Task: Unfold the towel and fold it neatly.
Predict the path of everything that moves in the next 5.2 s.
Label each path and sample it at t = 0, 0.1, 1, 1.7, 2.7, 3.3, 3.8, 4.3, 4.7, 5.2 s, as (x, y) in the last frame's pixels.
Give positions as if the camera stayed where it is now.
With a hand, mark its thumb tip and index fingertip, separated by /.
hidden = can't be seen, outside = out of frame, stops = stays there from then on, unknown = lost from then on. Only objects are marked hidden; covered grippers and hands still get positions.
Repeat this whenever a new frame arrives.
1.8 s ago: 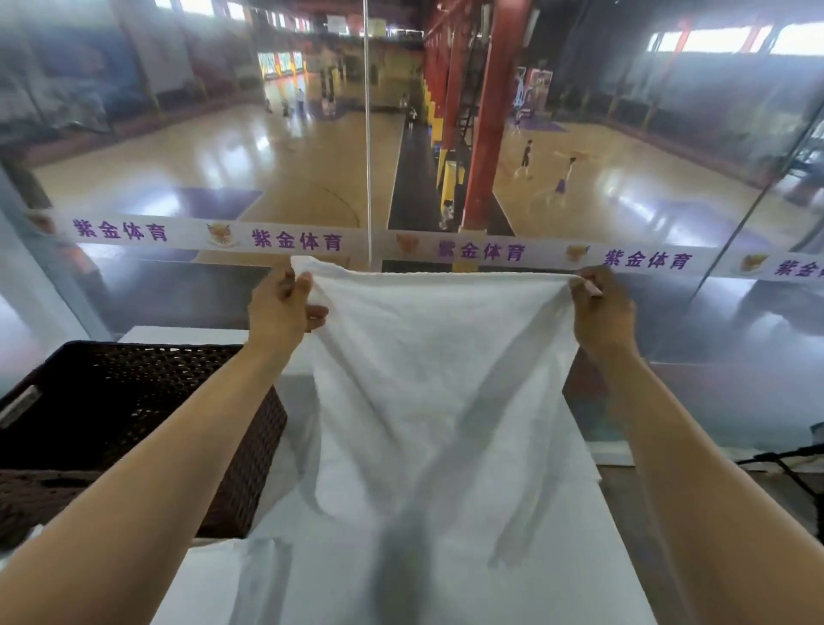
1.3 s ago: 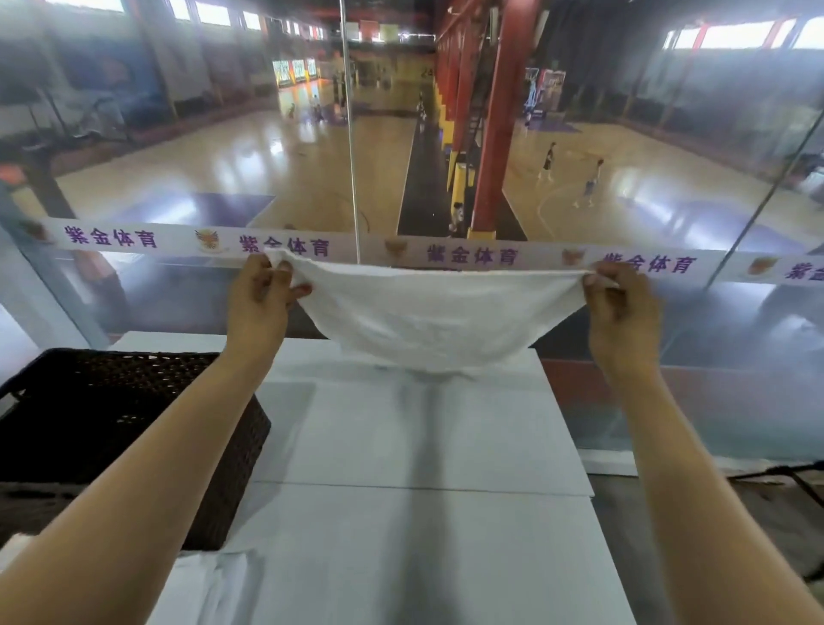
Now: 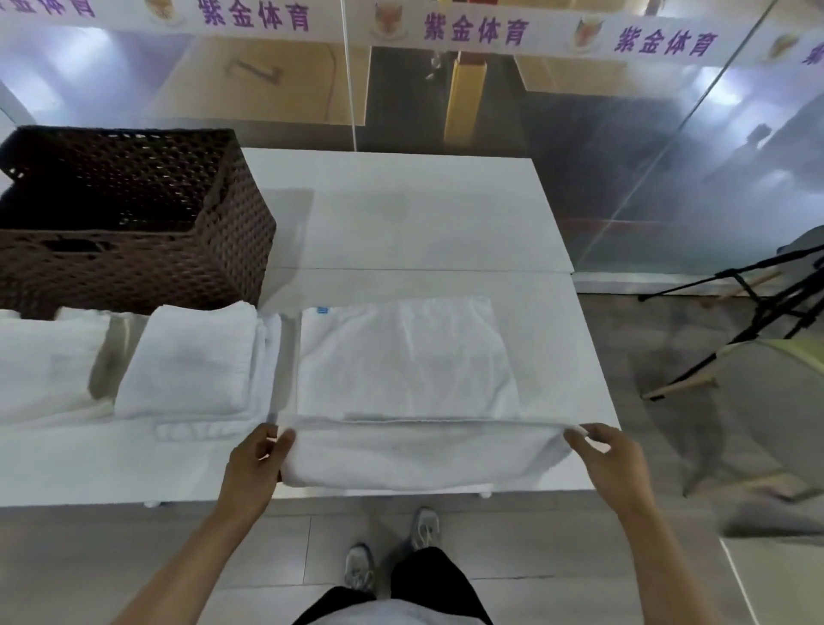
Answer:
white towel with blue tag: (409, 402) (411, 390) (405, 346) (401, 356) (449, 364) (441, 382) (433, 410) (418, 399) stops
left hand: (291, 434)/(289, 449) (285, 417)/(287, 430) (295, 302)/(297, 311) (395, 413)/(404, 395) (408, 400)/(413, 372) (404, 500)/(415, 477) (394, 450)/(394, 458) (345, 382)/(340, 400) (345, 363)/(337, 371) (345, 393)/(357, 370)
right hand: (568, 433)/(572, 441) (563, 398)/(568, 414) (502, 285)/(503, 290) (466, 363)/(459, 336) (469, 453)/(471, 433) (488, 489)/(484, 460) (508, 477)/(509, 466) (460, 349)/(469, 356) (443, 337)/(454, 344) (430, 411)/(427, 399)

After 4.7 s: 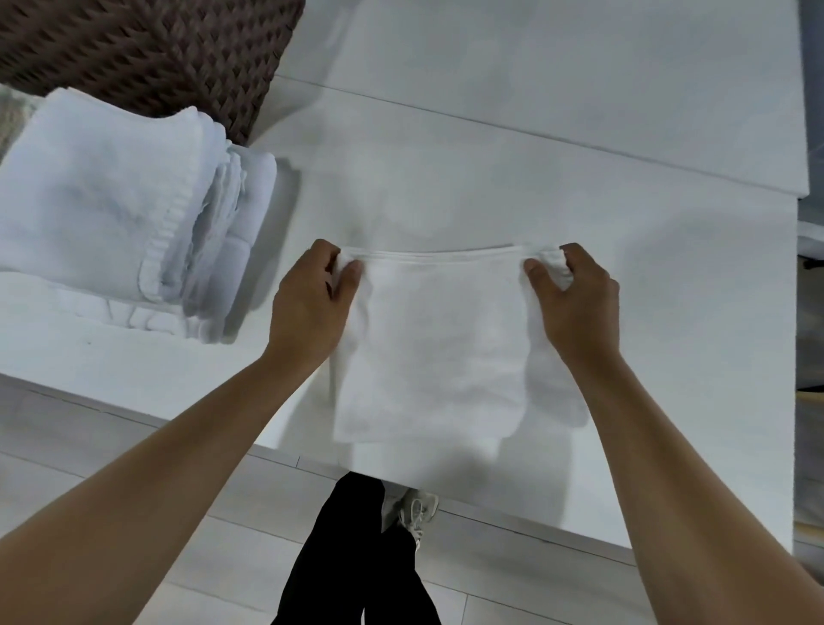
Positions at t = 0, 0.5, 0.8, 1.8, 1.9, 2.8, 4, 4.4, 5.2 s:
white towel with blue tag: (448, 345) (457, 347) (457, 340) (424, 400) (422, 414) (413, 408) outside outside outside
left hand: (354, 263)/(339, 273) (349, 309)/(376, 279) (347, 337)/(360, 307) (355, 459)/(351, 455) (360, 441)/(350, 440) (356, 431)/(315, 424) outside outside outside
right hand: (533, 260)/(550, 277) (476, 380)/(476, 359) (474, 439)/(462, 402) (504, 484)/(493, 445) (510, 470)/(502, 444) (497, 399)/(521, 412) outside outside outside

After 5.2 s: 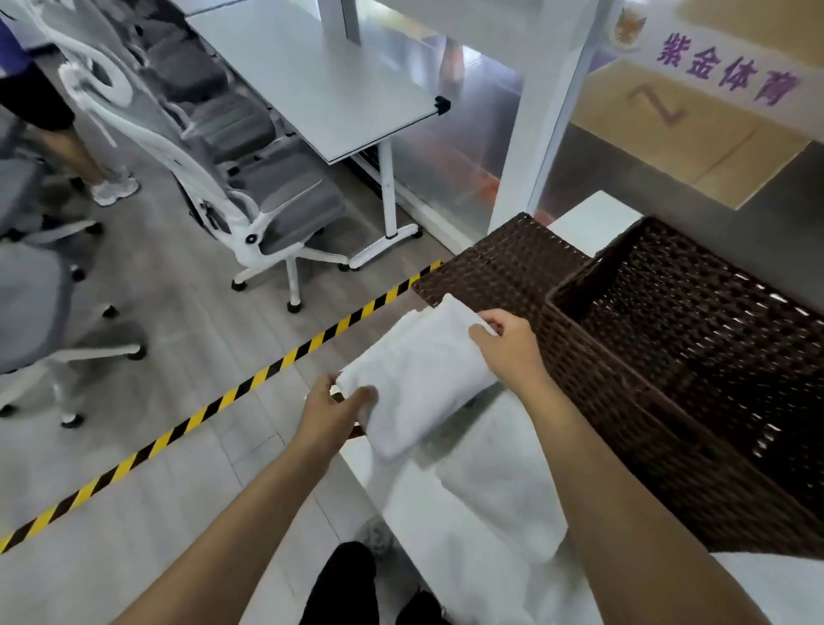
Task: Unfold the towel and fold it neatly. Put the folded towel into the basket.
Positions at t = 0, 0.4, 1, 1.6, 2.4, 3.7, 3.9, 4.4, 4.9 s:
white towel with blue tag: (422, 374) (405, 361) (416, 354) (425, 364) stops
stack of folded white towels: (779, 590) (779, 590) (779, 590) (779, 590) (779, 590) (660, 622) (656, 618) outside outside
left hand: (373, 389)/(356, 377) (374, 382)/(350, 374) (398, 388)/(398, 366) (468, 403)/(489, 381) (648, 624)/(676, 610) outside/(661, 591) outside/(661, 589) outside outside
right hand: (472, 328)/(470, 323) (446, 337)/(452, 321) (436, 362)/(454, 339) (528, 402)/(548, 370) outside outside outside outside outside

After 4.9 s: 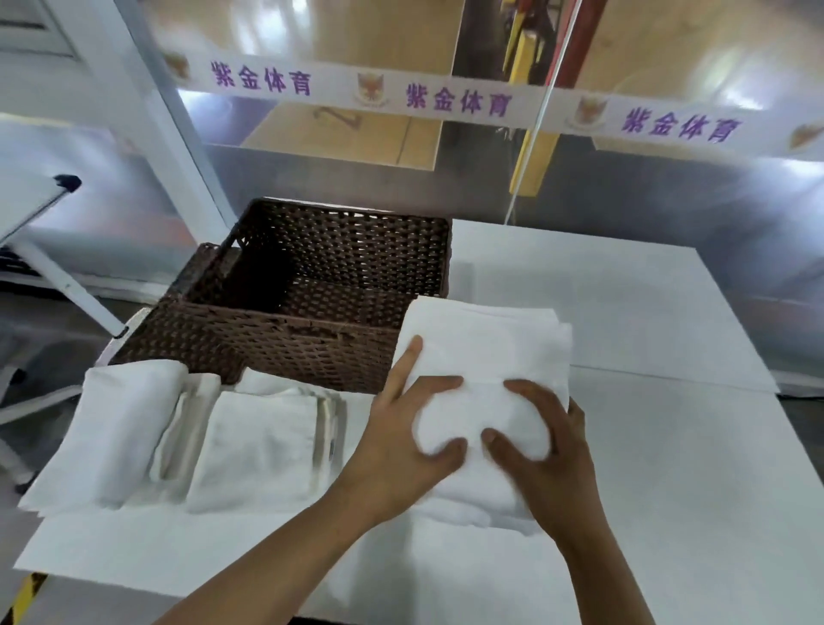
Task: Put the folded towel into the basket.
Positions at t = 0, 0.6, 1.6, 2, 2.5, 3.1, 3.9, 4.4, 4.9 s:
stack of folded white towels: (479, 406) (334, 178) (306, 284) (310, 296) (304, 290) stops
left hand: (467, 445)/(464, 384) (318, 217)/(314, 152) (297, 294)/(304, 270) (292, 316)/(303, 291) (276, 270)/(287, 250) (220, 367)/(233, 344) (238, 464)/(254, 447) (256, 461)/(262, 434) (250, 470)/(249, 438)
right hand: (485, 440)/(510, 388) (346, 207)/(367, 155) (307, 300)/(323, 276) (315, 324)/(328, 290) (318, 275)/(320, 251) (280, 351)/(275, 321) (262, 468)/(288, 430) (263, 464)/(289, 420) (262, 470)/(280, 427)

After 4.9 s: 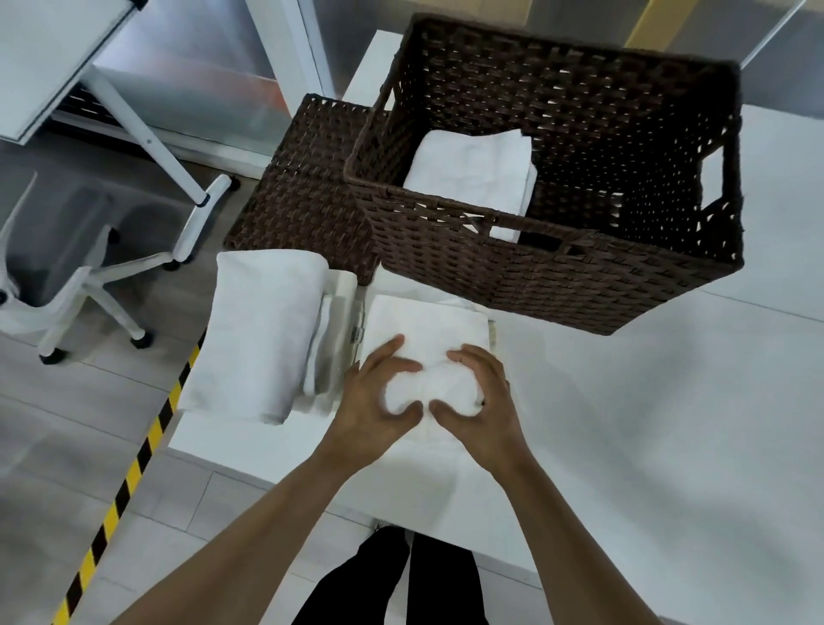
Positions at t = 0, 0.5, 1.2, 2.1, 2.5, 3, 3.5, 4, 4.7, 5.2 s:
white towel with blue tag: (257, 335) (257, 335) (257, 335) (257, 335) (257, 335) (257, 335) (257, 335) (257, 335) (283, 358) (324, 360)
stack of folded cream-edged towels: (427, 365) (424, 323) (644, 16) (582, 209) (583, 207) (586, 201) stops
small stack of folded white towels: hidden hidden hidden hidden hidden hidden hidden hidden (283, 363) (317, 366)
left hand: (422, 404)/(419, 366) (407, 413)/(403, 342) (663, 58)/outside (571, 228)/(580, 203) (561, 226)/(577, 199) (542, 167)/(556, 133) (329, 226)/(344, 198) (227, 365)/(241, 326) (261, 382)/(243, 332) (300, 363)/(264, 340)
right hand: (433, 404)/(453, 356) (427, 402)/(458, 318) (692, 53)/outside (613, 228)/(617, 212) (609, 235)/(608, 216) (602, 175)/(604, 131) (429, 222)/(425, 176) (295, 349)/(304, 326) (302, 353)/(325, 357) (347, 355)/(370, 349)

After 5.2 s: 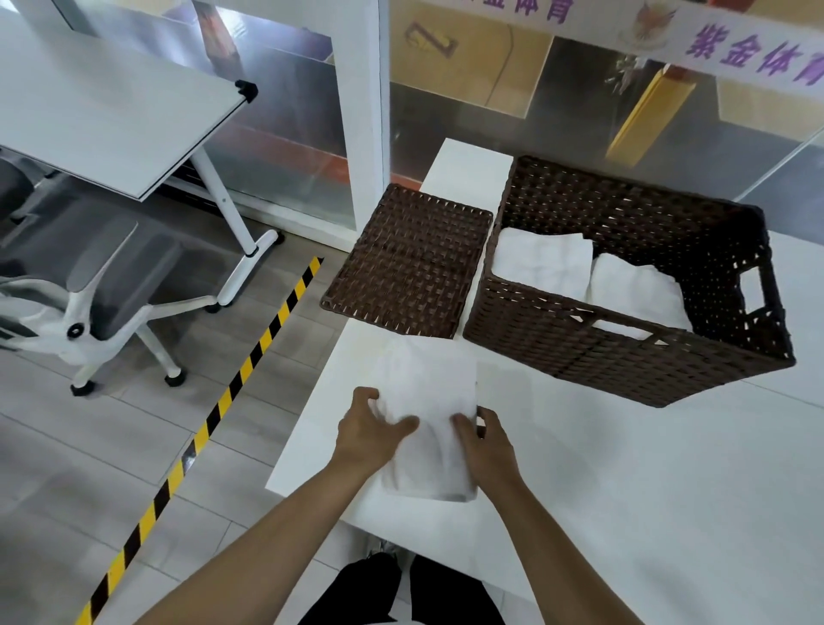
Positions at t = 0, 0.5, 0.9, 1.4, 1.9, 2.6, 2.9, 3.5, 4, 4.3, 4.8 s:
white towel with blue tag: (431, 416) (456, 414) (507, 356) (628, 203) (563, 240) (545, 254) stops
small stack of folded white towels: (425, 421) (430, 413) (492, 358) (630, 217) (564, 246) hidden hidden (584, 269) stops
left hand: (418, 418)/(377, 394) (440, 408)/(424, 378) (495, 350)/(475, 296) (614, 176)/(579, 163) (551, 225)/(525, 198) (558, 254)/(557, 240) (525, 266)/(536, 246) (407, 405)/(417, 383) (399, 441)/(404, 410) (406, 433)/(408, 404) (407, 437)/(409, 413)
right hand: (455, 413)/(466, 409) (478, 406)/(473, 391) (549, 360)/(532, 327) (696, 181)/(714, 149) (597, 221)/(618, 219) (581, 251)/(584, 224) (580, 259)/(582, 227) (468, 403)/(459, 377) (422, 440)/(442, 395) (421, 432)/(439, 394) (423, 434)/(436, 402)

